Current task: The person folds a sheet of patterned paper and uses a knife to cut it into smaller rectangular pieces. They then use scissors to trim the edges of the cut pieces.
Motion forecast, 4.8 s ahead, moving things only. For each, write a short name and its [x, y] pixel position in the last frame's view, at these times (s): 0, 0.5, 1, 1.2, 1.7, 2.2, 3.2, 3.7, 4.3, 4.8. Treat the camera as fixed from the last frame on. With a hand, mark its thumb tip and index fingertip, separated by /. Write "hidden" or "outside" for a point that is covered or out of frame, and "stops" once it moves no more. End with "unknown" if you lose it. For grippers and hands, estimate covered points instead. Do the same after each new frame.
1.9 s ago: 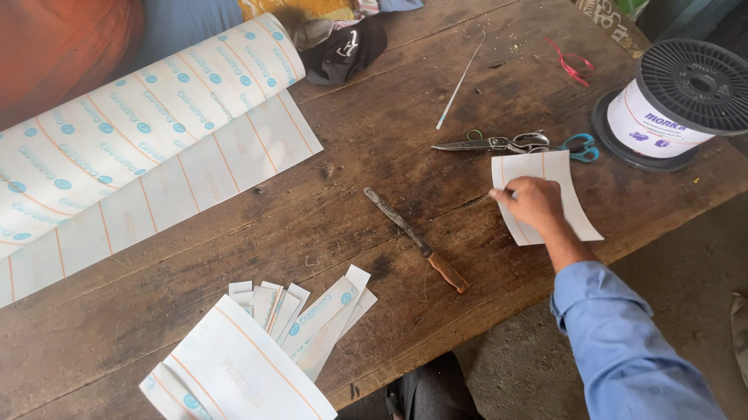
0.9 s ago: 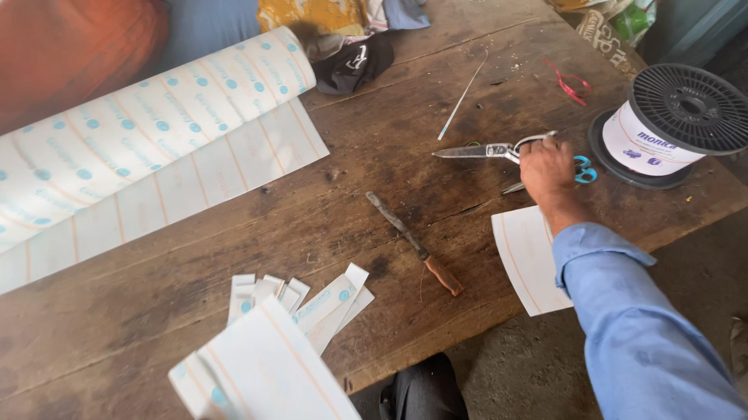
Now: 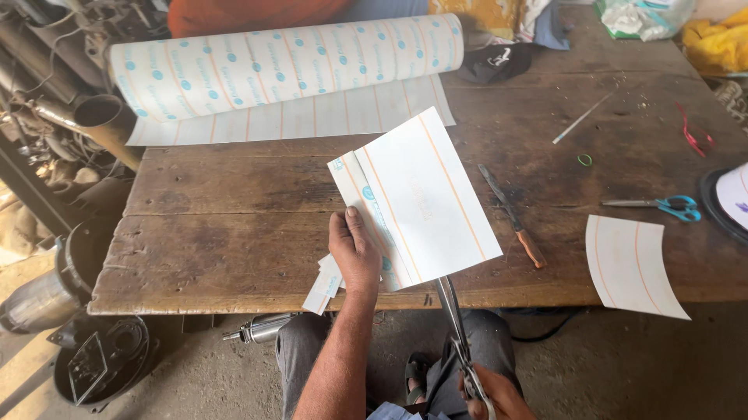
large metal scissors: [460, 344] [446, 331] [443, 334] [442, 336] [442, 339] [444, 326] [454, 317] [456, 309] [461, 294] [465, 276]
white paper sheet with orange lines: [418, 198] [424, 205] [435, 204] [434, 205] [436, 207] [452, 218] [474, 231] [478, 238] [488, 243] [484, 225]
folded patterned paper strip: hidden hidden hidden hidden hidden hidden [420, 242] [426, 250] [435, 256] [440, 257]
left hand: [351, 209]/[363, 222] [361, 214]/[372, 226] [369, 214]/[379, 224] [370, 214]/[380, 225] [372, 216]/[382, 227] [387, 223]/[396, 235] [407, 230]/[414, 243] [413, 237]/[420, 251] [423, 242]/[431, 257] [429, 241]/[436, 255]
right hand: [470, 394]/[465, 396] [452, 379]/[459, 388] [448, 382]/[456, 390] [448, 382]/[455, 391] [445, 384]/[459, 398] [446, 373]/[455, 384] [446, 364]/[453, 373] [447, 354]/[448, 361] [451, 346]/[450, 347] [457, 326]/[446, 324]

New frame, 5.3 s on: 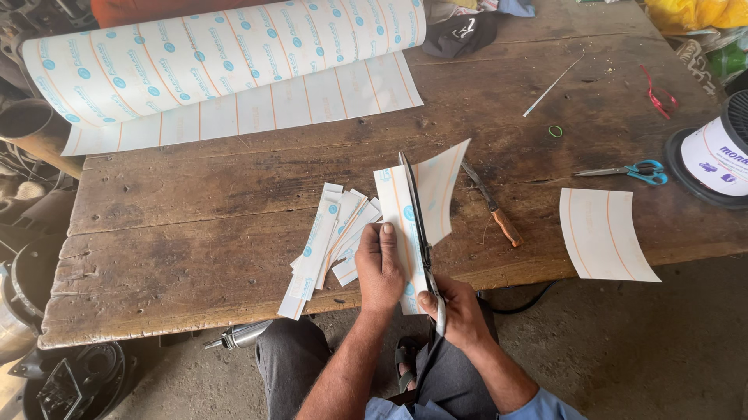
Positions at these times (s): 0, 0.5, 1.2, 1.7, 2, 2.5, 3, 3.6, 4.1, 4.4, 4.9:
large metal scissors: [424, 249] [465, 209] [542, 210] stops
white paper sheet with orange lines: [438, 192] [425, 222] [421, 215] [544, 179] [565, 176] stops
folded patterned paper strip: [401, 239] [318, 231] [348, 248] [353, 247] hidden hidden hidden hidden hidden hidden hidden
bunch of patterned paper strips: [334, 240] [334, 240] [334, 240] [334, 240] [379, 243] [411, 257] [427, 271] [440, 286] [411, 248] [386, 244] [393, 248]
left hand: [388, 227]/[395, 240] [305, 221]/[313, 228] [358, 234]/[350, 245] [355, 222]/[306, 203] [417, 264]/[368, 211] [404, 242]/[363, 206] [427, 269]/[403, 234] [412, 279]/[399, 258] [392, 259]/[385, 246] [339, 263]/[288, 243] [376, 272]/[362, 246]
right hand: [424, 297]/[417, 294] [455, 237]/[467, 247] [443, 260]/[435, 229] [520, 216]/[531, 194] [406, 310]/[416, 297] [426, 294]/[410, 306] [427, 290]/[411, 298] [421, 290]/[412, 298] [412, 259]/[421, 258] [393, 242]/[396, 246] [392, 259]/[379, 244]

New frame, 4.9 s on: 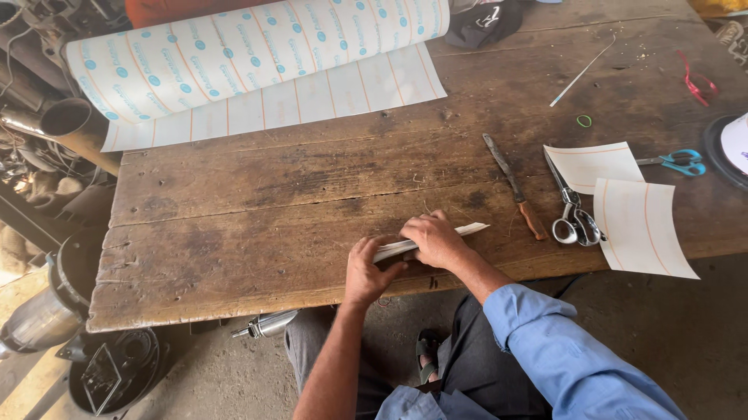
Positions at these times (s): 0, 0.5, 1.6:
left hand: [401, 265]/[386, 238] [390, 248]/[382, 235] [369, 254]/[376, 241]
right hand: [416, 250]/[403, 236] [440, 235]/[448, 199] [436, 243]/[434, 236]

